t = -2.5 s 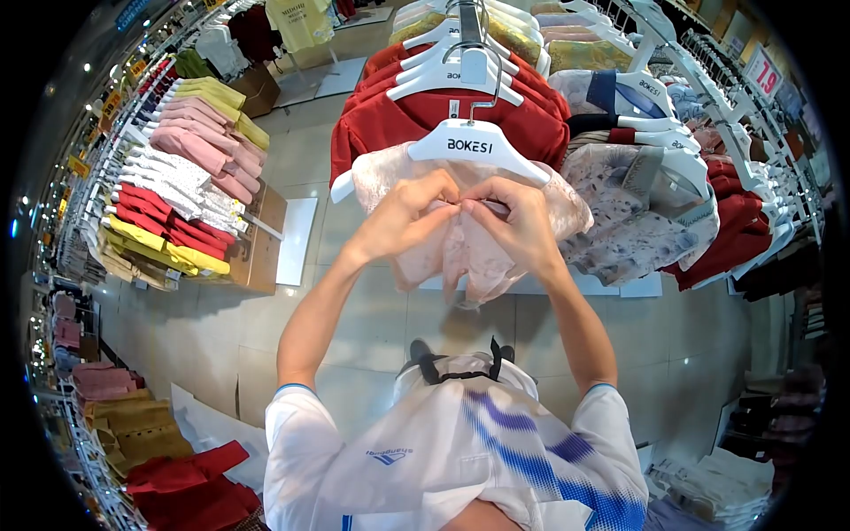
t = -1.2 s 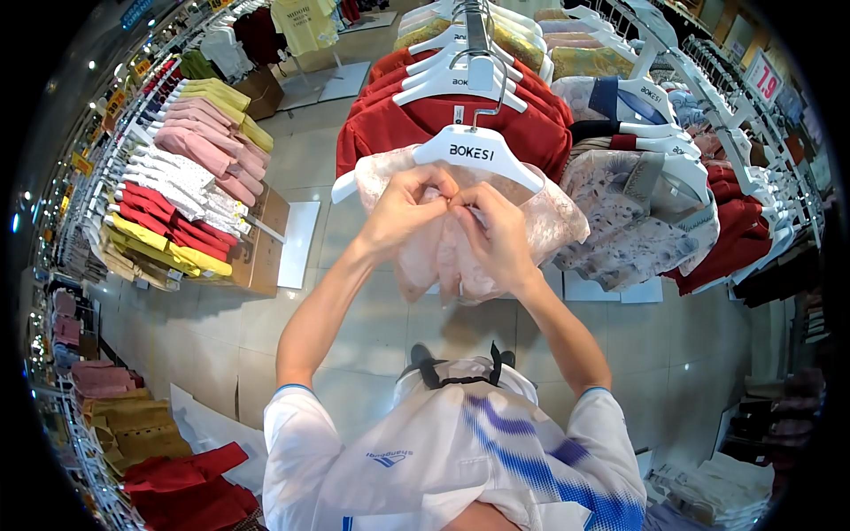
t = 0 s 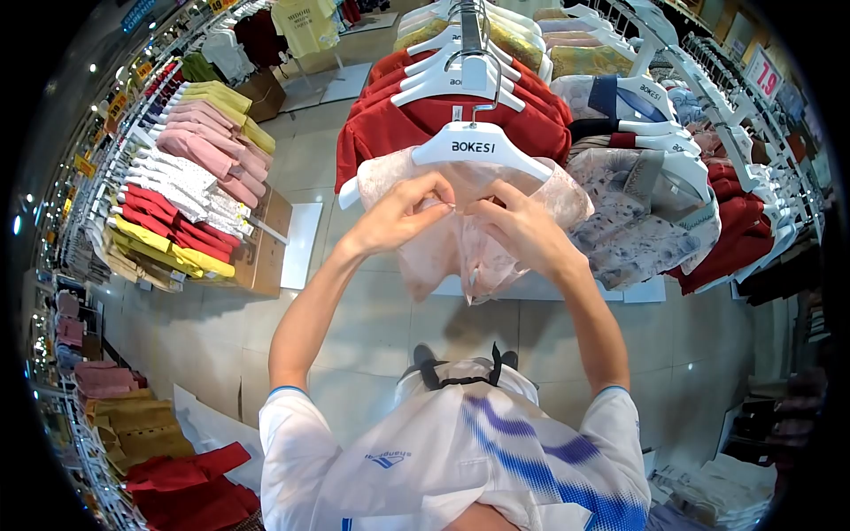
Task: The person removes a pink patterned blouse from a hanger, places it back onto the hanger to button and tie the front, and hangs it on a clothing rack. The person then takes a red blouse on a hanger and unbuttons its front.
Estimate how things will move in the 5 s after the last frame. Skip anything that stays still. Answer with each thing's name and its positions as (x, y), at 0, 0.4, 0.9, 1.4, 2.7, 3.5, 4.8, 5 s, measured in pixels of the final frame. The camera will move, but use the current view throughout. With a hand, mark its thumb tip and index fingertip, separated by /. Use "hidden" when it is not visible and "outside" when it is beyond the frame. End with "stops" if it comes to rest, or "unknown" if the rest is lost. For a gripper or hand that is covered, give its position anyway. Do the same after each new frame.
right hand: (489, 224)/(481, 212) (494, 221)/(487, 207) (477, 215)/(482, 201) (469, 217)/(467, 200) (468, 211)/(463, 198) (469, 204)/(471, 195) (460, 219)/(461, 208) (463, 218)/(460, 209)

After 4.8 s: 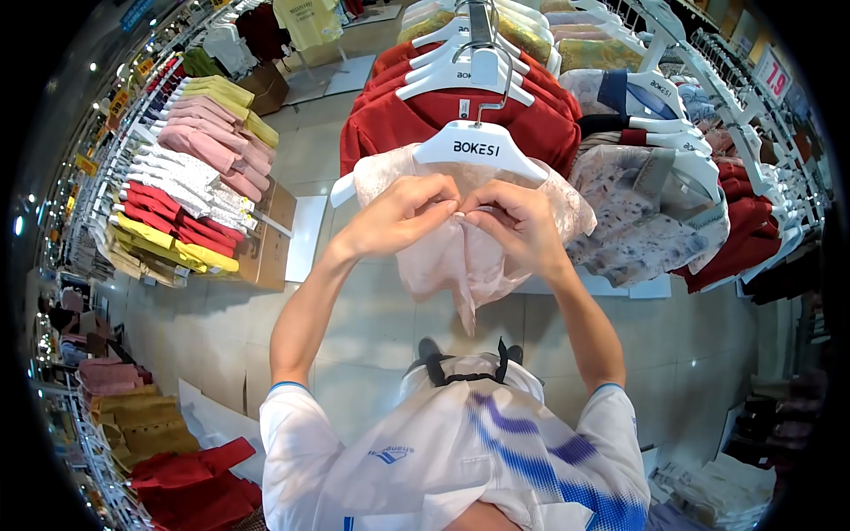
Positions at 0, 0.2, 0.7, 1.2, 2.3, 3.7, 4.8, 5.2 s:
pink patterned blouse: (467, 226) (469, 225) (467, 229) (476, 220) (484, 214) (463, 205) (462, 218) (463, 221)
left hand: (450, 208)/(448, 211) (452, 214)/(453, 216) (452, 227)/(450, 223) (452, 216)/(458, 207) (451, 195)/(447, 188) (453, 222)/(441, 214) (452, 270)/(444, 265) (440, 273)/(436, 270)
right hand: (469, 219)/(469, 207) (472, 217)/(469, 207) (470, 229)/(468, 219) (476, 211)/(473, 198) (553, 219)/(561, 190) (466, 223)/(475, 223) (475, 266)/(481, 257) (479, 263)/(486, 254)

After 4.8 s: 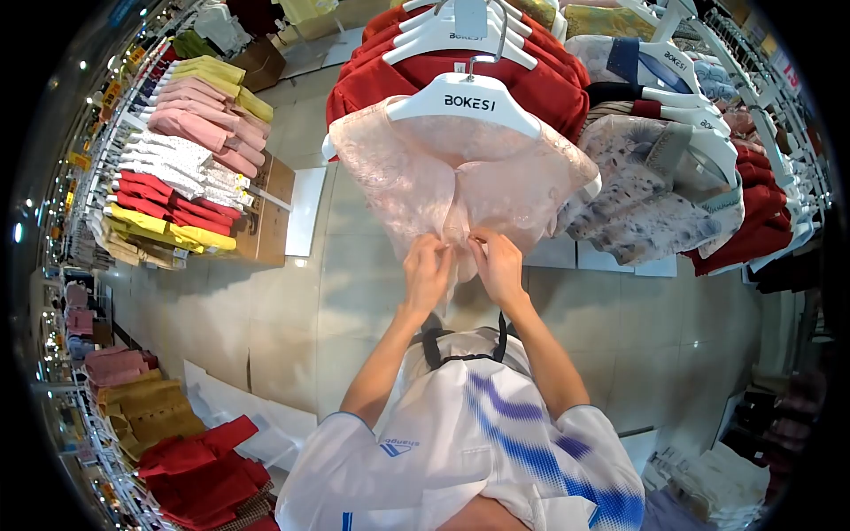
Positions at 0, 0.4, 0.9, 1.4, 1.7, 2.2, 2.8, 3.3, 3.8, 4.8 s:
left hand: (447, 246)/(439, 241) (433, 250)/(429, 246) (446, 261)/(441, 255) (457, 242)/(455, 241) (453, 241)/(453, 238) (451, 236)/(453, 234) (456, 249)/(457, 241) (454, 250)/(453, 243) (455, 255)/(453, 248) (426, 230)/(422, 225)
right hand: (472, 241)/(478, 232) (477, 239)/(484, 229) (472, 244)/(480, 235) (469, 244)/(476, 232) (471, 243)/(474, 233) (469, 248)/(468, 237) (465, 250)/(464, 233) (467, 250)/(467, 238) (469, 255)/(464, 242) (484, 229)/(477, 219)

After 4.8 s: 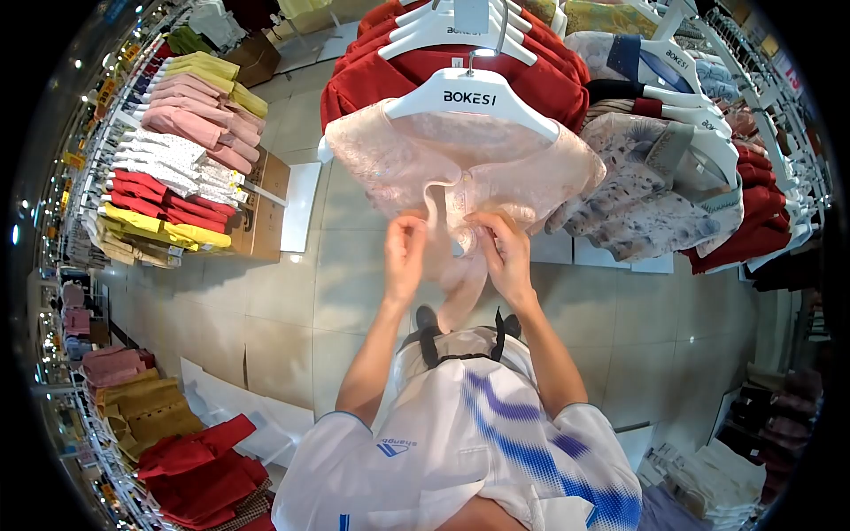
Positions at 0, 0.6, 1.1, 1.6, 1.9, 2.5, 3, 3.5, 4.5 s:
left hand: (422, 228)/(418, 224) (443, 230)/(442, 226) (449, 238)/(453, 232) (454, 244)/(457, 233) (456, 239)/(457, 233) (453, 230)/(458, 221) (461, 233)/(461, 225) (444, 227)/(442, 220) (457, 241)/(443, 227)
right hand: (481, 228)/(474, 218) (461, 240)/(466, 229) (460, 245)/(462, 231) (464, 238)/(468, 228) (467, 233)/(471, 226) (469, 229)/(474, 222) (470, 226)/(471, 218) (478, 225)/(485, 210) (478, 241)/(479, 236)

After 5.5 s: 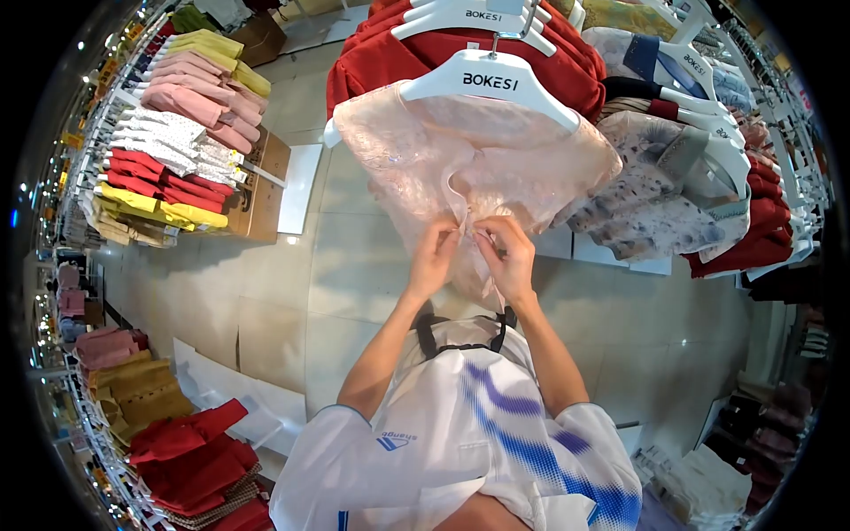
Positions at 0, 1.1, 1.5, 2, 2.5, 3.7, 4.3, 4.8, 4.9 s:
left hand: (456, 235)/(455, 231) (448, 220)/(447, 213) (455, 222)/(453, 216) (465, 223)/(462, 216) (466, 224)/(464, 218) (465, 229)/(469, 221) (469, 232)/(472, 218) (477, 247)/(479, 221) (480, 245)/(479, 219)

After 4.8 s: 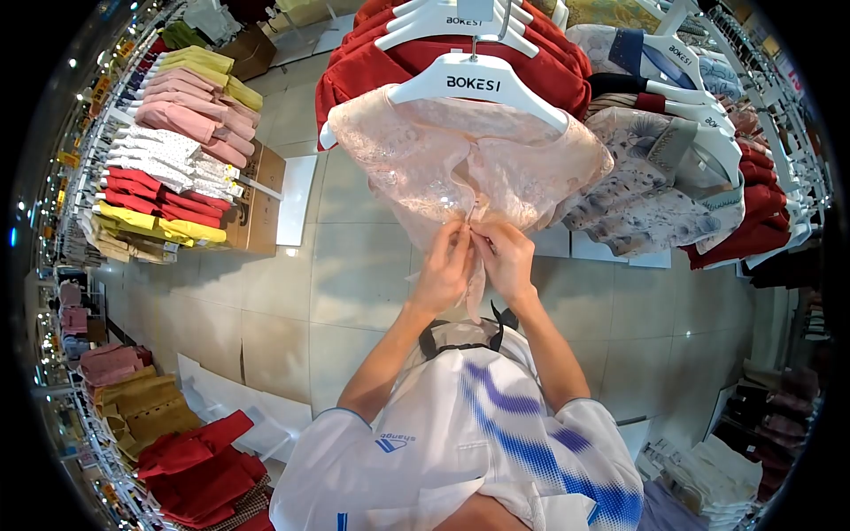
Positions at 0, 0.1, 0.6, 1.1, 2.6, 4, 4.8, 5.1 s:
left hand: (471, 252)/(470, 225) (473, 250)/(471, 223) (470, 243)/(474, 218) (471, 233)/(474, 208) (458, 202)/(458, 203) (454, 208)/(459, 202) (454, 203)/(450, 194) (448, 191)/(442, 184)
right hand: (476, 234)/(478, 226) (479, 231)/(479, 224) (480, 221)/(484, 215) (481, 210)/(480, 206) (468, 215)/(472, 206) (468, 210)/(467, 201) (485, 207)/(487, 184) (476, 264)/(478, 238)

